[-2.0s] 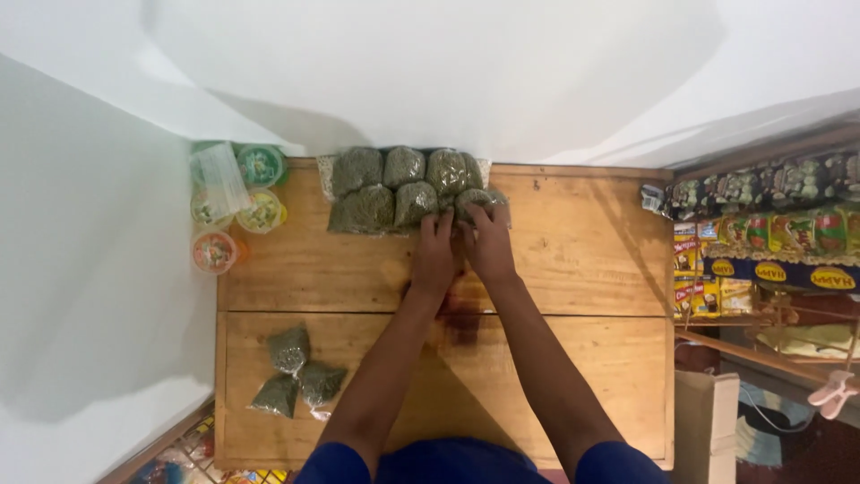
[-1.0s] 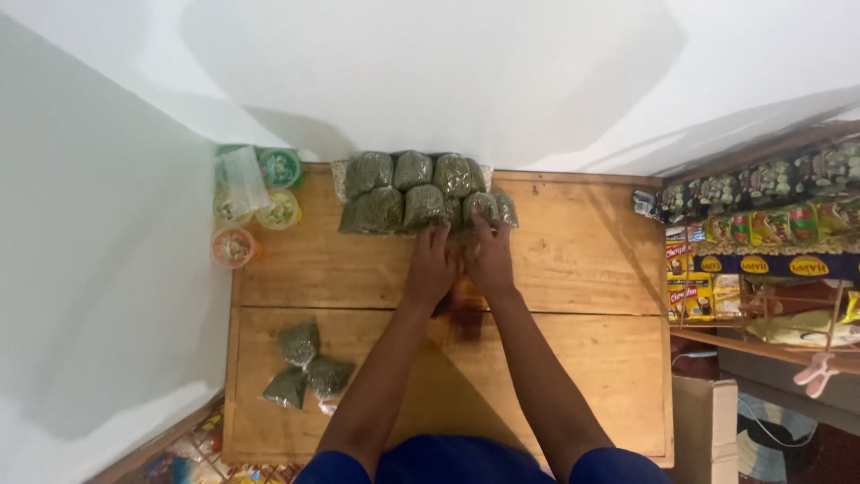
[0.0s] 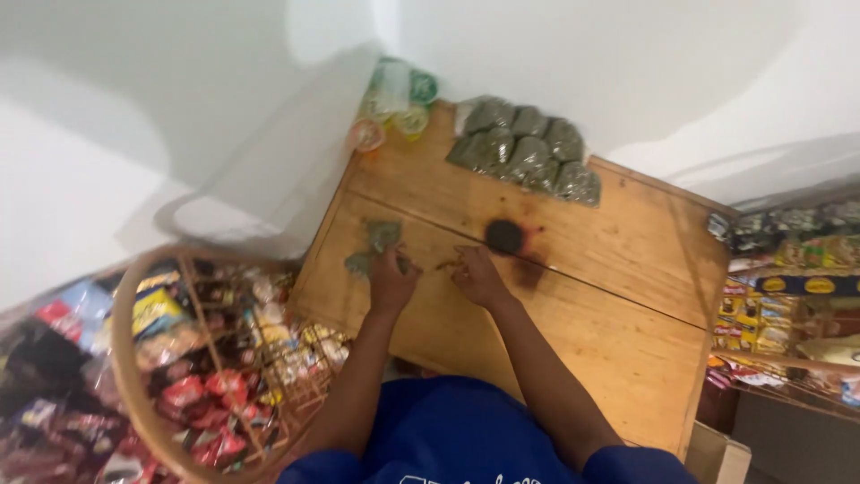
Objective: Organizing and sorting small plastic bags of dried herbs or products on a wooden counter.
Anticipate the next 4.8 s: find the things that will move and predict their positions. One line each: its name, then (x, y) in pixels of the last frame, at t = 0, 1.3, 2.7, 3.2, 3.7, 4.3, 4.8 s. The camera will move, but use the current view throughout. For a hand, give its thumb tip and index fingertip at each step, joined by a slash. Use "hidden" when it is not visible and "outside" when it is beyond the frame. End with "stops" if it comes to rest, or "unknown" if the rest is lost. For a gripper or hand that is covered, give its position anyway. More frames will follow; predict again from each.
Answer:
small plastic bag of green dried product: (402, 265) (475, 273) (576, 183) (581, 168) (577, 165) (570, 160) (570, 160)
left hand: (417, 264)/(403, 243) (477, 275)/(474, 269) (590, 176)/(583, 164) (567, 159)/(579, 134) (551, 184)/(560, 157) (449, 249)/(452, 226) (366, 275)/(352, 256)
right hand: (455, 273)/(456, 246) (470, 279)/(466, 266) (600, 173)/(611, 163) (588, 157)/(601, 132) (574, 164)/(602, 132) (465, 239)/(473, 213) (385, 276)/(384, 250)

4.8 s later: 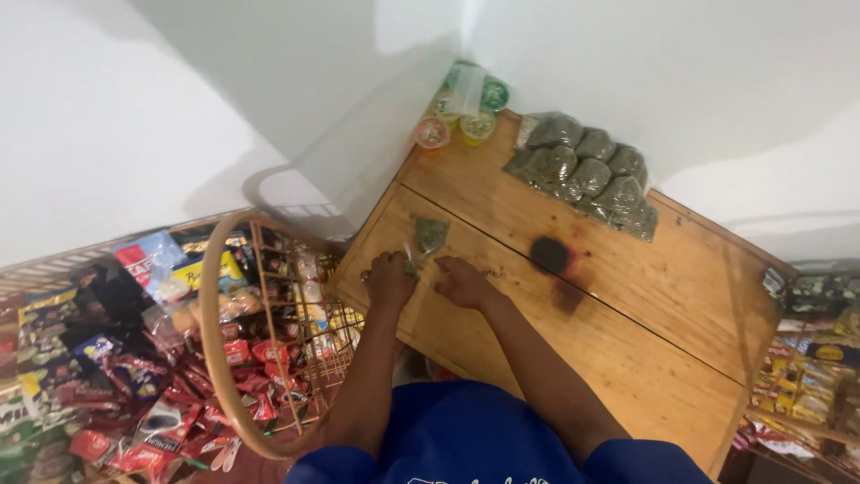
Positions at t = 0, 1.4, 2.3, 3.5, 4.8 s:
small plastic bag of green dried product: (390, 273) (582, 291) (595, 267) (613, 121) (602, 128)
left hand: (415, 280)/(404, 259) (607, 319)/(608, 284) (630, 301)/(629, 251) (610, 119)/(606, 101) (453, 232)/(431, 213)
right hand: (435, 285)/(437, 258) (618, 283)/(610, 287) (648, 266)/(620, 260) (626, 118)/(654, 104) (456, 245)/(450, 237)

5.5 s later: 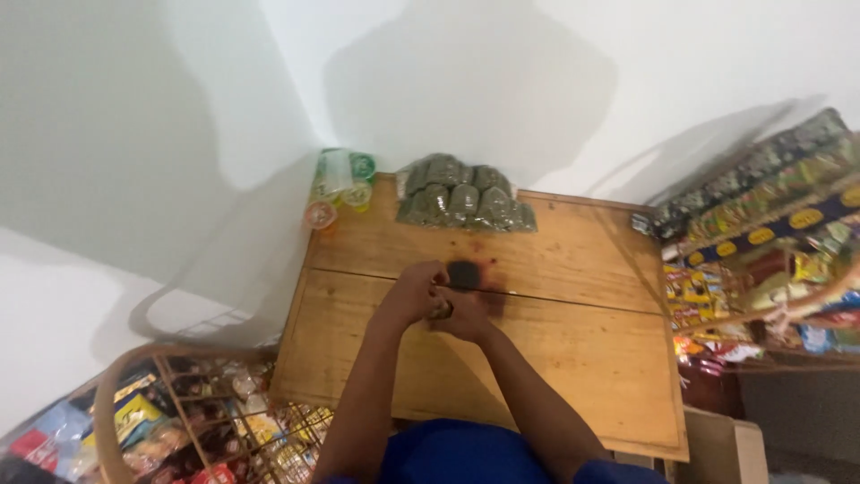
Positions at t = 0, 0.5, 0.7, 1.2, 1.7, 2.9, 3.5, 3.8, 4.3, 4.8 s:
small plastic bag of green dried product: (441, 308) (510, 278) (527, 274) (528, 261) (488, 219) (485, 159) stops
left hand: (440, 295)/(440, 281) (509, 265)/(507, 257) (514, 260)/(510, 253) (525, 260)/(532, 245) (493, 221)/(492, 206) (458, 159)/(449, 138) (434, 164)/(424, 154) (436, 184)/(425, 172) (489, 280)/(484, 278) (489, 339)/(495, 350)
right hand: (428, 327)/(426, 289) (500, 300)/(516, 265) (519, 286)/(540, 241) (522, 268)/(537, 229) (499, 210)/(494, 200) (467, 164)/(480, 141) (469, 173)/(485, 149) (474, 202)/(495, 176) (488, 274)/(512, 252) (500, 342)/(512, 317)

